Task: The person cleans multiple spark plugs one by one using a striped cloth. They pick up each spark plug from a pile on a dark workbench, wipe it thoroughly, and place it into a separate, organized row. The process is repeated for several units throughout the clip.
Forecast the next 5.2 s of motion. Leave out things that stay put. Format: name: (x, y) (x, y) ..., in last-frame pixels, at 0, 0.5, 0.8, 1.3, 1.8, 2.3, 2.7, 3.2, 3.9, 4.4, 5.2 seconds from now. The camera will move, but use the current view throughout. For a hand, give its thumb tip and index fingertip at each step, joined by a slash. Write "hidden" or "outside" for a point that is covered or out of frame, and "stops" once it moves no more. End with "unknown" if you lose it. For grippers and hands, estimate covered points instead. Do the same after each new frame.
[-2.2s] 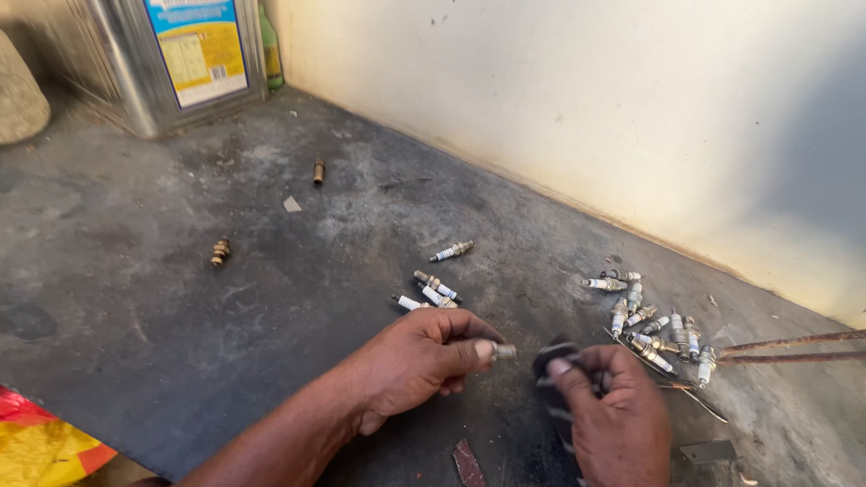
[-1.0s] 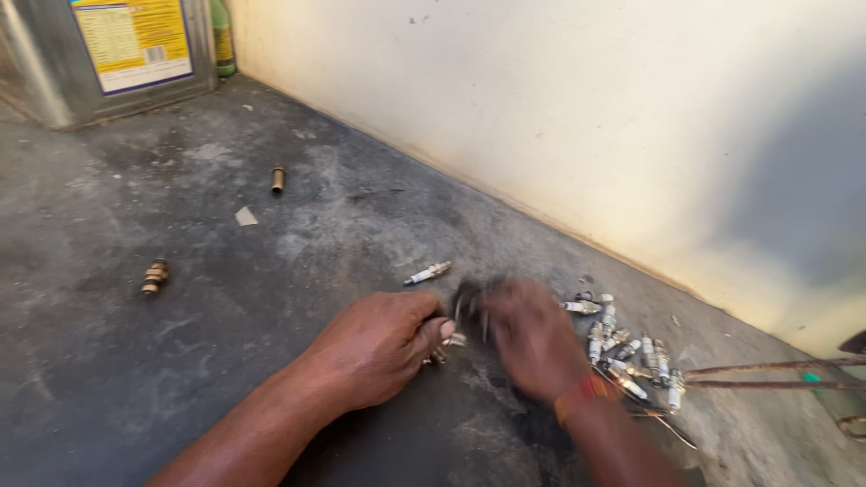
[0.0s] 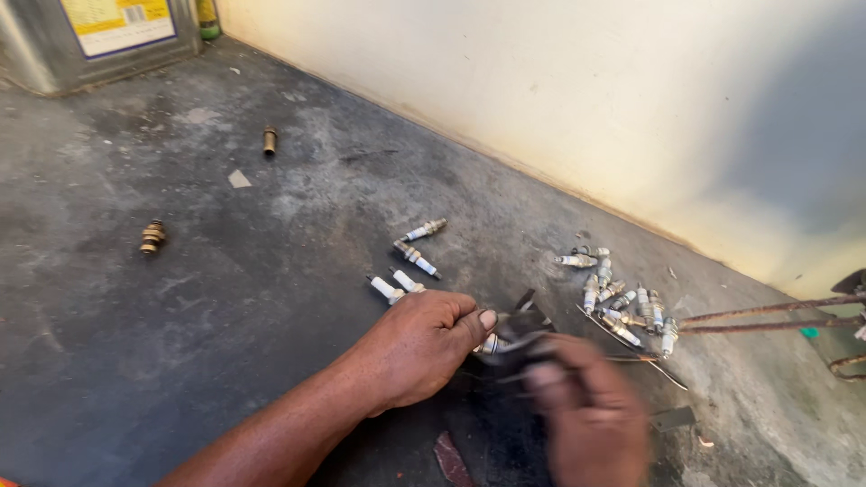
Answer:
dark striped cloth: (514, 354) (508, 378) (508, 389) (504, 383) (549, 399) (528, 376) (550, 385) (552, 370) (549, 373) (536, 372) (532, 366)
spark plug: (487, 342) (485, 338) (484, 335) (482, 330) (510, 342) (508, 341) (536, 381) (397, 298) (406, 312) (421, 310) (417, 314)
spark plug: (417, 258) (417, 258) (417, 258) (417, 258) (417, 258) (417, 258) (417, 258) (417, 258) (417, 258) (417, 258) (390, 229)
spark plug: (409, 283) (409, 283) (409, 283) (409, 283) (409, 283) (409, 283) (409, 283) (409, 283) (409, 283) (437, 280) (434, 282)
spark plug: (387, 289) (387, 289) (387, 289) (387, 289) (387, 289) (387, 289) (387, 289) (387, 289) (387, 289) (433, 294) (425, 297)
left hand: (494, 321)/(470, 352) (512, 329)/(501, 358) (511, 338)/(497, 351) (518, 343)/(505, 358) (517, 350)/(525, 329) (513, 330)/(526, 358) (547, 390)/(545, 386) (396, 317)/(408, 290) (392, 320)/(400, 269) (406, 320)/(403, 277) (414, 263)/(418, 248)
right hand: (547, 363)/(549, 341) (519, 353)/(518, 349) (526, 358)/(519, 353) (524, 358)/(533, 353) (623, 350)/(629, 331) (552, 346)/(545, 330) (593, 343)/(573, 338) (617, 326)/(605, 321) (603, 323)/(590, 321) (587, 323)/(573, 329) (580, 327)/(569, 335)

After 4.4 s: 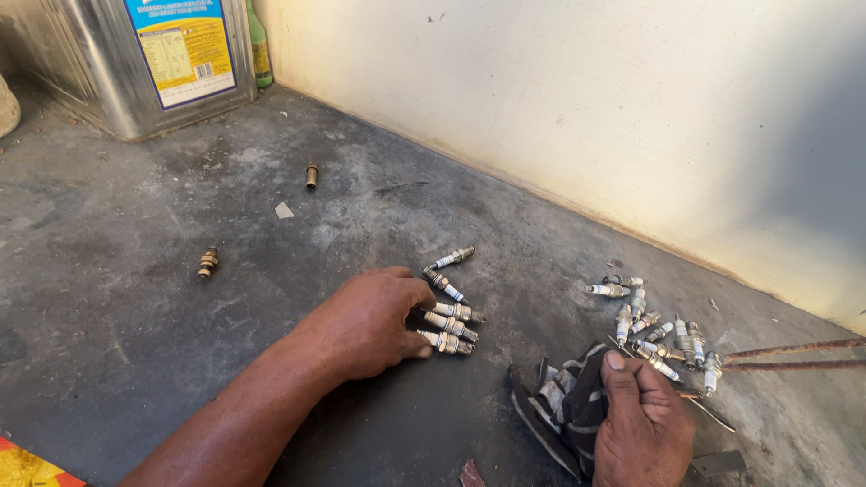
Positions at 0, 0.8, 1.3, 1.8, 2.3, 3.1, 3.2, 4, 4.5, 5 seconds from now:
spark plug: (445, 342) (441, 346) (441, 346) (441, 346) (441, 346) (466, 350) (470, 351) (452, 346) (455, 345) (446, 354)
spark plug: (444, 285) (416, 261) (402, 248) (412, 261) (444, 273) hidden hidden (469, 301) (469, 297) (457, 306)
left hand: (428, 352)/(427, 309) (438, 296)/(443, 282) (403, 255)/(397, 236) (409, 267)/(412, 253) (434, 277)/(435, 264) (502, 392)/(517, 307) (499, 391)/(508, 320) (477, 379)/(470, 282) (478, 382)/(472, 285) (459, 266)/(456, 248)

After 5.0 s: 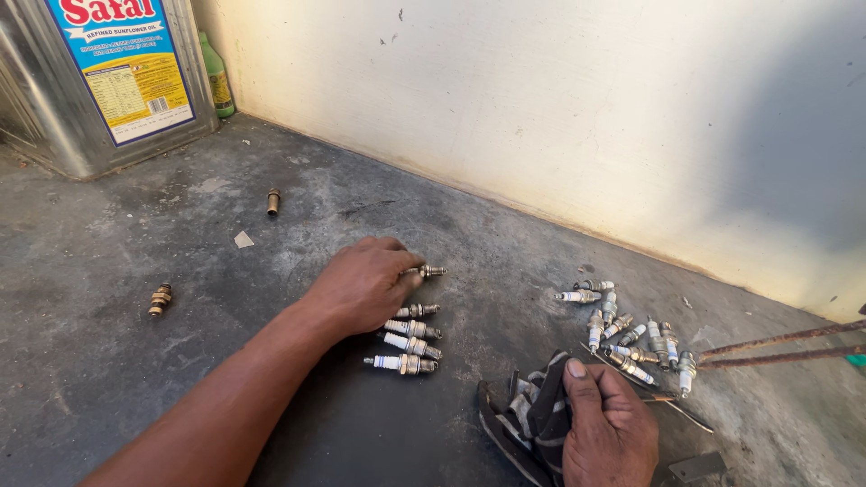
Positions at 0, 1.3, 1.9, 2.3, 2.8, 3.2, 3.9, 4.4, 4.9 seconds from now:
dark striped cloth: (528, 419) (625, 438) (681, 462) (670, 467) (602, 481) (524, 455) (594, 465) (530, 468) (532, 451)
spark plug: (595, 329) (595, 329) (609, 332) (619, 334) (567, 442) (490, 414) (511, 408) (509, 422) hidden
spark plug: (424, 272) (427, 281) (401, 305) stops
left hand: (421, 278)/(419, 260) (445, 287)/(449, 273) (613, 346)/(576, 325) (606, 343)/(576, 353) (555, 407)/(548, 445) (500, 390)/(497, 420) (495, 387)/(505, 411) (510, 398)/(510, 429) (513, 414)/(508, 418)
right hand: (577, 365)/(561, 377) (730, 391)/(706, 379) (796, 408)/(766, 397) (775, 405)/(746, 397) (614, 465)/(606, 436) (515, 440)/(519, 418) (661, 395)/(645, 389) (538, 428)/(537, 407) (560, 392)/(547, 392)

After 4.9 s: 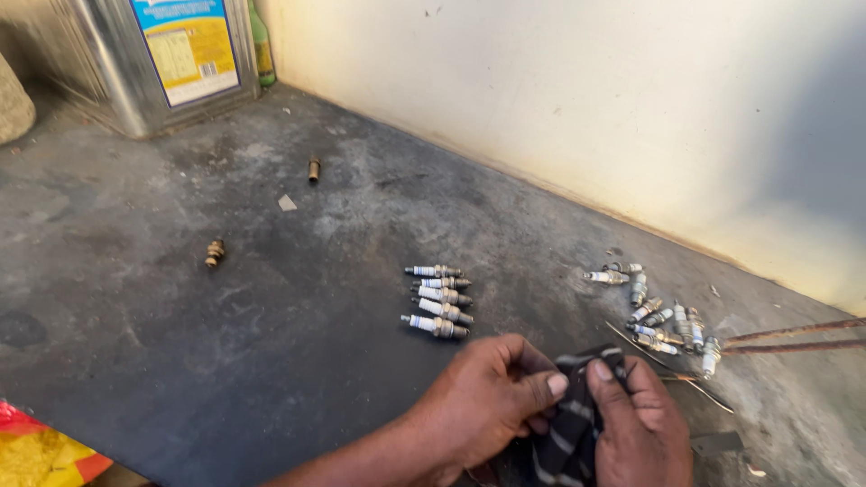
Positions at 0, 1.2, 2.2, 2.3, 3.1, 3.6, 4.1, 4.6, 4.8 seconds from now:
dark striped cloth: (571, 419) (540, 428) (603, 429) (601, 430) (596, 432) (594, 429) (593, 423) (499, 418) (492, 426)
spark plug: hidden (522, 345) (453, 347) (454, 349) (447, 347) (444, 345) (432, 350) stops
left hand: (560, 382)/(553, 386) (544, 350)/(531, 356) (442, 366)/(435, 349) (443, 369)/(438, 349) (428, 353)/(422, 342) (435, 357)/(422, 336) (423, 271)/(393, 249) (422, 275)/(395, 257) (421, 274)/(394, 258)
right hand: (602, 367)/(588, 366) (551, 388)/(562, 373) (646, 360)/(651, 352) (644, 359)/(651, 352) (638, 359)/(645, 351) (638, 358)/(646, 352) (635, 361)/(635, 356) (496, 381)/(506, 338) (488, 362)/(492, 330)

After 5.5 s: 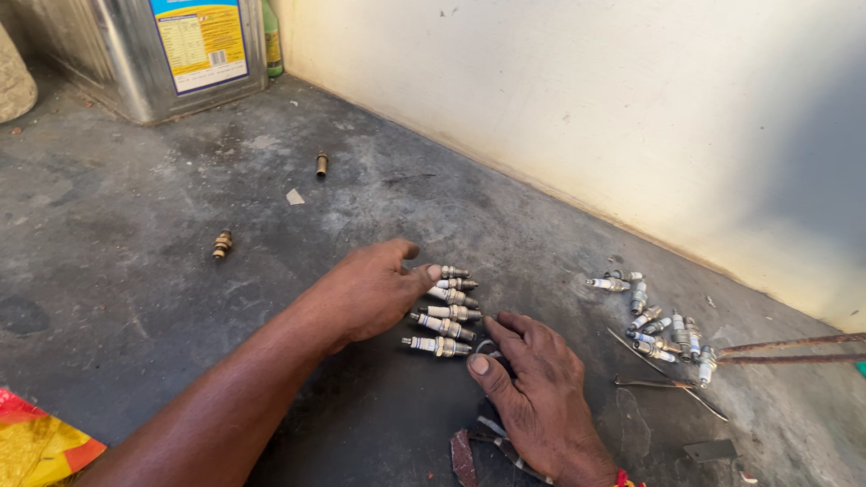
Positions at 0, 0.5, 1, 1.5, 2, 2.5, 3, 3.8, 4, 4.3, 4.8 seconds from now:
dark striped cloth: (490, 406) (488, 404) (508, 395) (518, 388) (518, 388) (518, 388) (518, 388) (577, 409) (555, 360) (554, 387) (577, 419)
spark plug: (656, 353) (656, 353) (656, 353) (656, 353) (656, 353) (655, 360) (654, 367) (618, 347) (604, 352) (598, 377) (572, 386)
left hand: (433, 269)/(405, 256) (439, 273)/(405, 260) (441, 273)/(406, 261) (453, 232)/(430, 256) (440, 226)/(410, 249) (446, 227)/(415, 222) (453, 249)/(431, 223) (556, 431)/(554, 409) (543, 347)/(544, 368) (568, 358)/(568, 384) (556, 374)/(549, 389)
right hand: (479, 356)/(495, 318) (474, 362)/(498, 319) (471, 364)/(496, 319) (480, 355)/(512, 296) (516, 333)/(542, 287) (609, 340)/(623, 318) (642, 370)/(653, 358) (635, 351)/(623, 337) (618, 368)/(612, 344) (583, 388)/(591, 361) (582, 392)/(576, 384)

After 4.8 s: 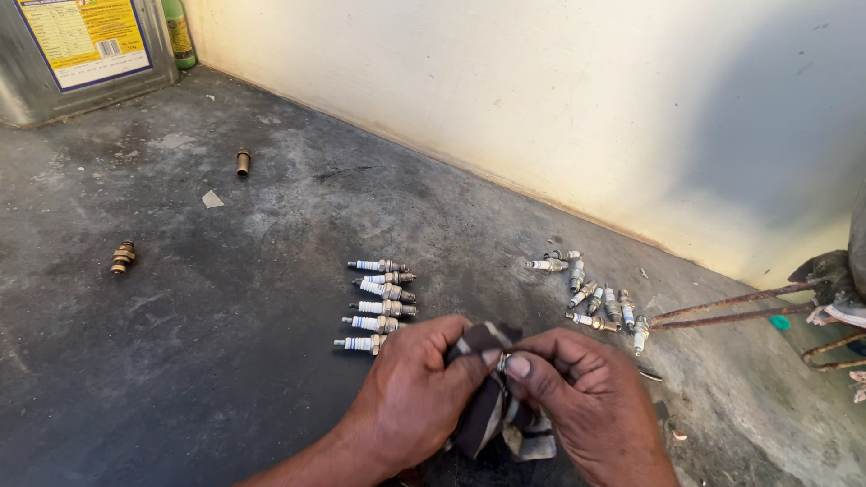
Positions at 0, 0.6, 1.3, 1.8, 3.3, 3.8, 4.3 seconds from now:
dark striped cloth: (494, 399) (511, 404) (514, 417) (546, 451) (486, 408) (487, 431) (474, 426)
spark plug: (506, 363) (517, 370) (513, 366) (572, 331) (479, 348) (457, 353) (452, 353)
left hand: (490, 353)/(484, 368) (502, 359)/(473, 370) (491, 347)/(496, 377) (522, 417)/(514, 385) (480, 326)/(479, 346) (493, 347)/(487, 358) (493, 351)/(485, 366)
right hand: (517, 366)/(512, 359) (529, 357)/(516, 377) (528, 365)/(527, 383) (595, 330)/(579, 347) (522, 363)/(530, 342) (525, 357)/(527, 338) (523, 363)/(525, 350)

